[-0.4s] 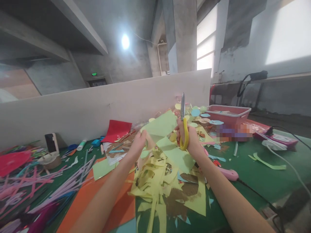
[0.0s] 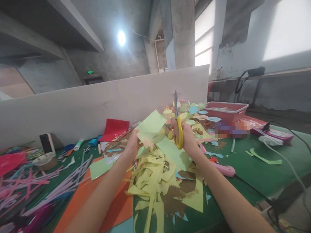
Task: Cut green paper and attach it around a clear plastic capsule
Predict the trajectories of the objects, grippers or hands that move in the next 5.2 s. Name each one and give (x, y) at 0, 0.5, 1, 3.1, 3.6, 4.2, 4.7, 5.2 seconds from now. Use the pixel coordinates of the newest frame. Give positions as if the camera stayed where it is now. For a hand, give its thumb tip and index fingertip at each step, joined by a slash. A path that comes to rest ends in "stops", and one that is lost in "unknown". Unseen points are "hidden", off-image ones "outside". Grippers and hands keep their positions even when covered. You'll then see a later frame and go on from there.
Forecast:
yellow-handled scissors: (178, 122) (174, 123) (159, 128) (160, 131) (157, 135) (156, 136) (157, 138) (151, 149)
folded light green paper: (151, 127) (142, 125) (145, 130) (145, 156) (156, 166) (148, 159) (115, 125) (117, 128)
left hand: (141, 131)/(144, 130) (136, 123)/(138, 122) (146, 121)/(144, 117) (140, 123)/(139, 117) (145, 143)/(143, 147) (134, 150)/(132, 151) (113, 134)/(112, 135) unknown
right hand: (170, 120)/(172, 130) (166, 124)/(171, 133) (153, 133)/(157, 133) (151, 140)/(155, 141) (150, 144)/(154, 143) (146, 144)/(154, 144) (147, 138)/(153, 146) (143, 157)/(157, 161)

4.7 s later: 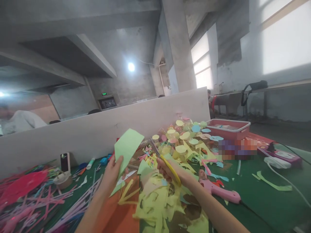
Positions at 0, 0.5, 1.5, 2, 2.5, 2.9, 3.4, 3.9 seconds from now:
yellow-handled scissors: (163, 160) (158, 171) (157, 174) (159, 173) (158, 173) (157, 172) stops
folded light green paper: (127, 148) (128, 149) (130, 153) (139, 151) (141, 151) (143, 152) (148, 154) (146, 159)
right hand: (154, 160)/(159, 168) (151, 178)/(163, 183) (151, 183)/(164, 191) (153, 180)/(166, 187) (151, 180)/(165, 185) (150, 177)/(165, 183) (151, 177)/(164, 184) (151, 175)/(162, 182)

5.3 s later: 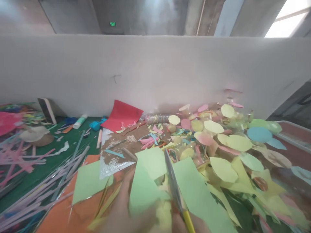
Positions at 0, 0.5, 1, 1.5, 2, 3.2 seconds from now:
yellow-handled scissors: hidden (190, 212) (184, 212) (180, 210) (178, 213) (180, 216)
folded light green paper: (143, 191) (130, 196) (67, 178) (68, 182) (77, 191) (85, 194)
left hand: (154, 203)/(140, 167) (139, 193)/(134, 167) (85, 173)/(57, 156) (62, 191)/(72, 176) (66, 185)/(68, 180) (78, 184)/(83, 175)

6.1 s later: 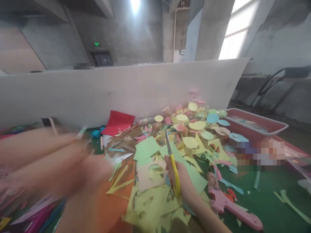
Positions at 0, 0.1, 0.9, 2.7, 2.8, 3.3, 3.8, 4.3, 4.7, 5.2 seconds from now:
yellow-handled scissors: (172, 160) (170, 161) (166, 164) (163, 165) (163, 165) (160, 168) (151, 186) (167, 160) (156, 163) (156, 167)
small light green paper piece: (147, 148) (147, 148) (132, 135) (104, 172) (104, 172) (100, 174) (104, 167) stops
long light green paper sheet: (188, 168) (188, 168) (188, 168) (188, 168) (188, 168) (188, 168) (188, 168) (175, 152) (134, 121) (143, 122)
right hand: (163, 156)/(166, 172) (163, 157)/(166, 172) (158, 162)/(161, 178) (156, 167)/(162, 181) (155, 167)/(160, 182) (154, 168)/(158, 182) (148, 185)/(157, 190) (161, 161)/(167, 171) (162, 174)/(161, 171) (161, 165)/(163, 150)

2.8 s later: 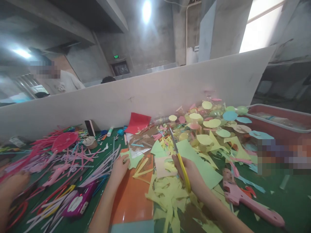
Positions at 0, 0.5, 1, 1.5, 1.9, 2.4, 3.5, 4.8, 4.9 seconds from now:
yellow-handled scissors: (179, 156) (176, 158) (169, 169) (182, 153) (173, 156) stops
small light green paper piece: (133, 158) (131, 156) (136, 151) stops
long light green paper sheet: (199, 164) (199, 164) (199, 164) (190, 145) (155, 117) (161, 116) (166, 128) (171, 130) (173, 130)
left hand: (128, 159)/(129, 156) (131, 153)/(128, 146) (174, 148)/(172, 140) (173, 138)/(172, 135) (140, 119)/(139, 116) (145, 117)/(142, 116) (159, 123)/(159, 121) (173, 136)/(170, 128) (174, 136)/(171, 129)
right hand: (172, 157)/(177, 169) (171, 157)/(175, 169) (167, 168)/(174, 173) (176, 152)/(182, 162) (179, 165)/(178, 163) (177, 156)/(178, 144) (183, 153)/(176, 151) (183, 147)/(182, 151) (183, 146)/(182, 150)

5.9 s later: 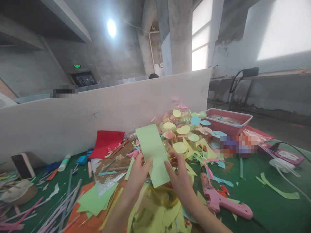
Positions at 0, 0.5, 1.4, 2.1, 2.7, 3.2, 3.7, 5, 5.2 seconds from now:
yellow-handled scissors: (161, 194) (161, 194) (161, 194) (161, 194) (161, 194) (161, 194) (161, 194) (151, 181) (153, 178)
long light green paper sheet: (154, 155) (147, 146) (153, 147) (154, 148) (156, 154) (158, 158) (156, 151) (138, 146) (129, 142)
left hand: (155, 156)/(153, 151) (151, 156)/(148, 148) (162, 159)/(156, 154) (157, 158)/(153, 153) (157, 158)/(152, 152) (158, 159)/(152, 151) (158, 159)/(150, 151) (136, 157)/(134, 154) (129, 155)/(126, 155)
right hand: (168, 161)/(168, 156) (163, 168)/(160, 170) (167, 159)/(167, 156) (162, 163)/(162, 163) (162, 162)/(162, 165) unknown

